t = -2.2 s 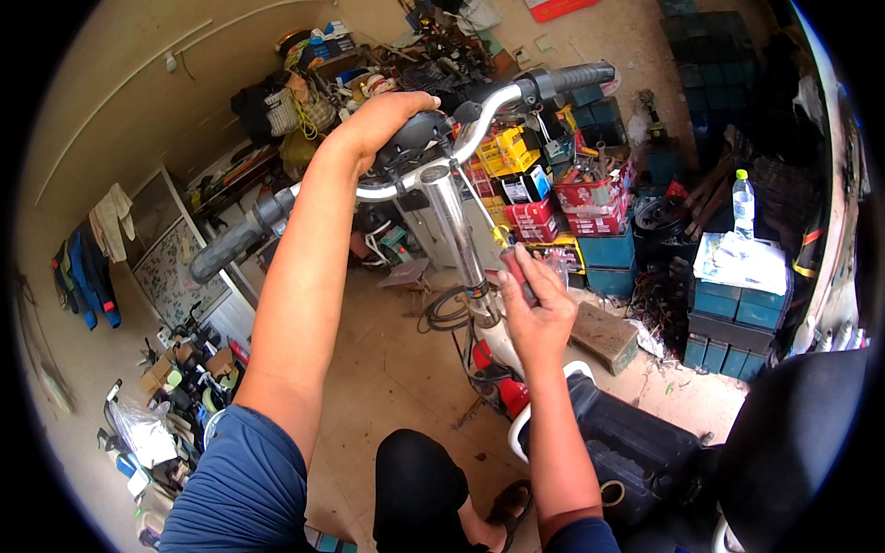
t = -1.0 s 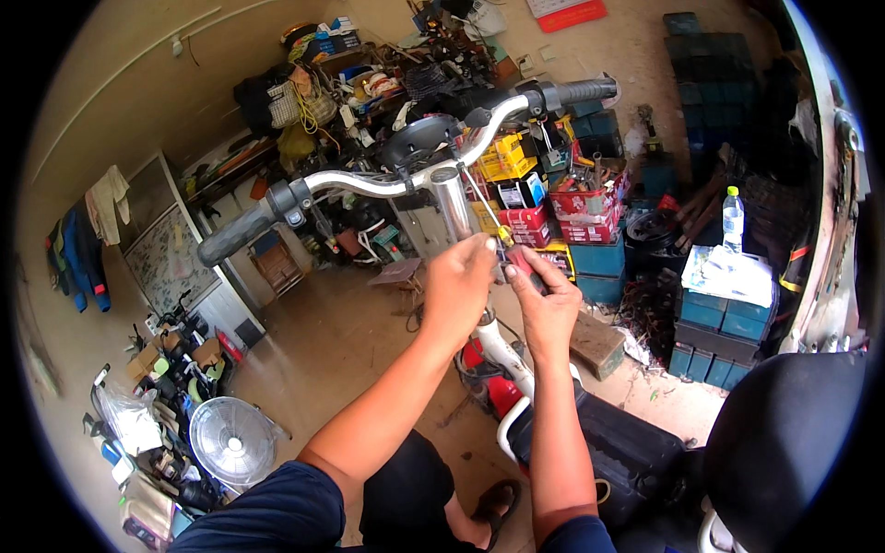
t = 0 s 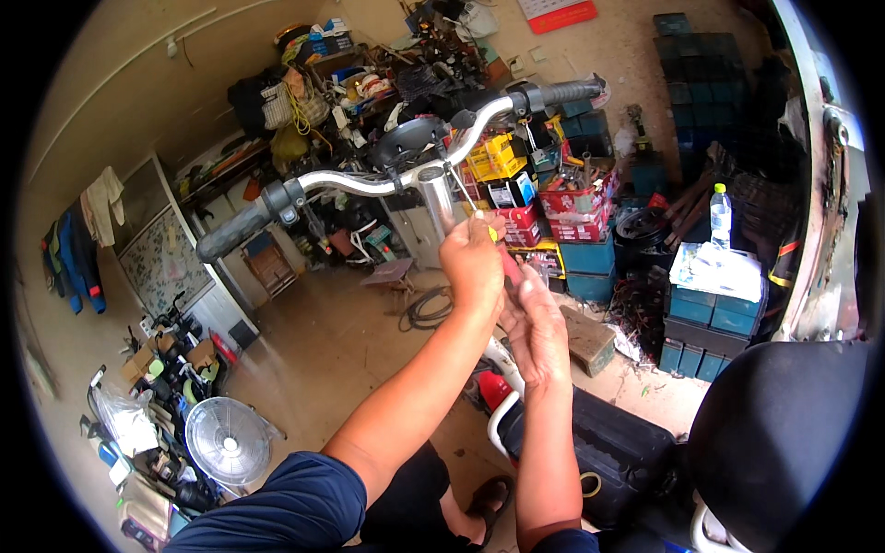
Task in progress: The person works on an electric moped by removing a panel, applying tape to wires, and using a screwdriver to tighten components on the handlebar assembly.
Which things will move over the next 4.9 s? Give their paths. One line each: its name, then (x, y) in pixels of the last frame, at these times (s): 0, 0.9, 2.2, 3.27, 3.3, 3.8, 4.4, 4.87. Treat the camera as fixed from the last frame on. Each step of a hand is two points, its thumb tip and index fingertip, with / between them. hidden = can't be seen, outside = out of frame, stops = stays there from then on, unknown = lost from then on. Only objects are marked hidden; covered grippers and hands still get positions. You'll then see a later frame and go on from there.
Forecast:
left hand: (480, 214)/(494, 217) (480, 212)/(496, 214) (452, 130)/(451, 148) (448, 130)/(448, 145) (448, 130)/(448, 146) (446, 134)/(449, 148) (445, 140)/(449, 150) (447, 129)/(449, 145)
right hand: (528, 283)/(519, 268) (533, 287)/(523, 268) (512, 272)/(508, 240) (506, 264)/(510, 237) (507, 264)/(510, 237) (519, 247)/(504, 243) (509, 254)/(512, 236) (515, 256)/(520, 234)

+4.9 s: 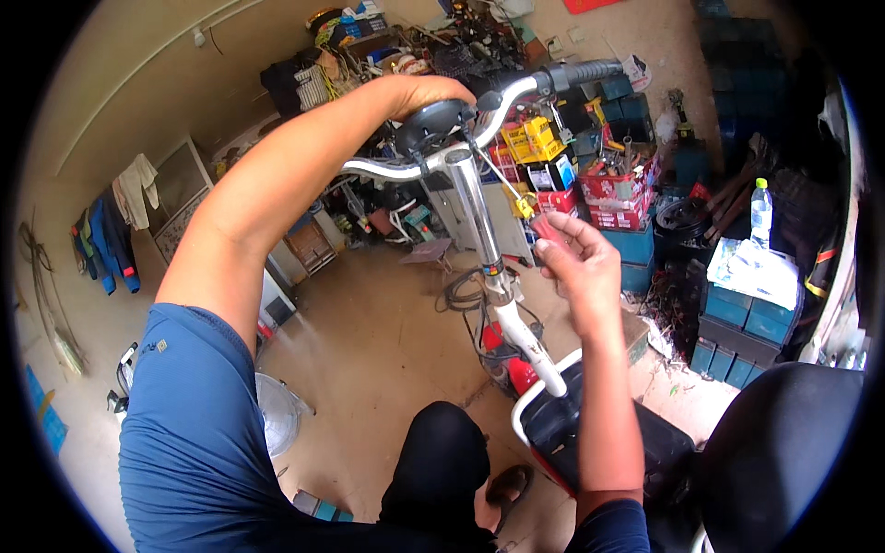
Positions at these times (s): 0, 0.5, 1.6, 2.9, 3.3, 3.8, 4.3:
red-handled screwdriver with yellow collar: (526, 207) (518, 207) (516, 216) (601, 290) (578, 176) (505, 106) (508, 110)
left hand: (476, 111)/(478, 128) (464, 119)/(465, 133) (472, 112)/(475, 128) (483, 109)/(486, 120) (481, 111)/(485, 121) (495, 100)/(498, 118) (482, 102)/(487, 113)
right hand: (544, 246)/(551, 223) (541, 231)/(535, 222) (525, 252)/(540, 227) (595, 324)/(603, 311) (531, 181)/(527, 194) (464, 87)/(487, 114) (465, 93)/(485, 112)

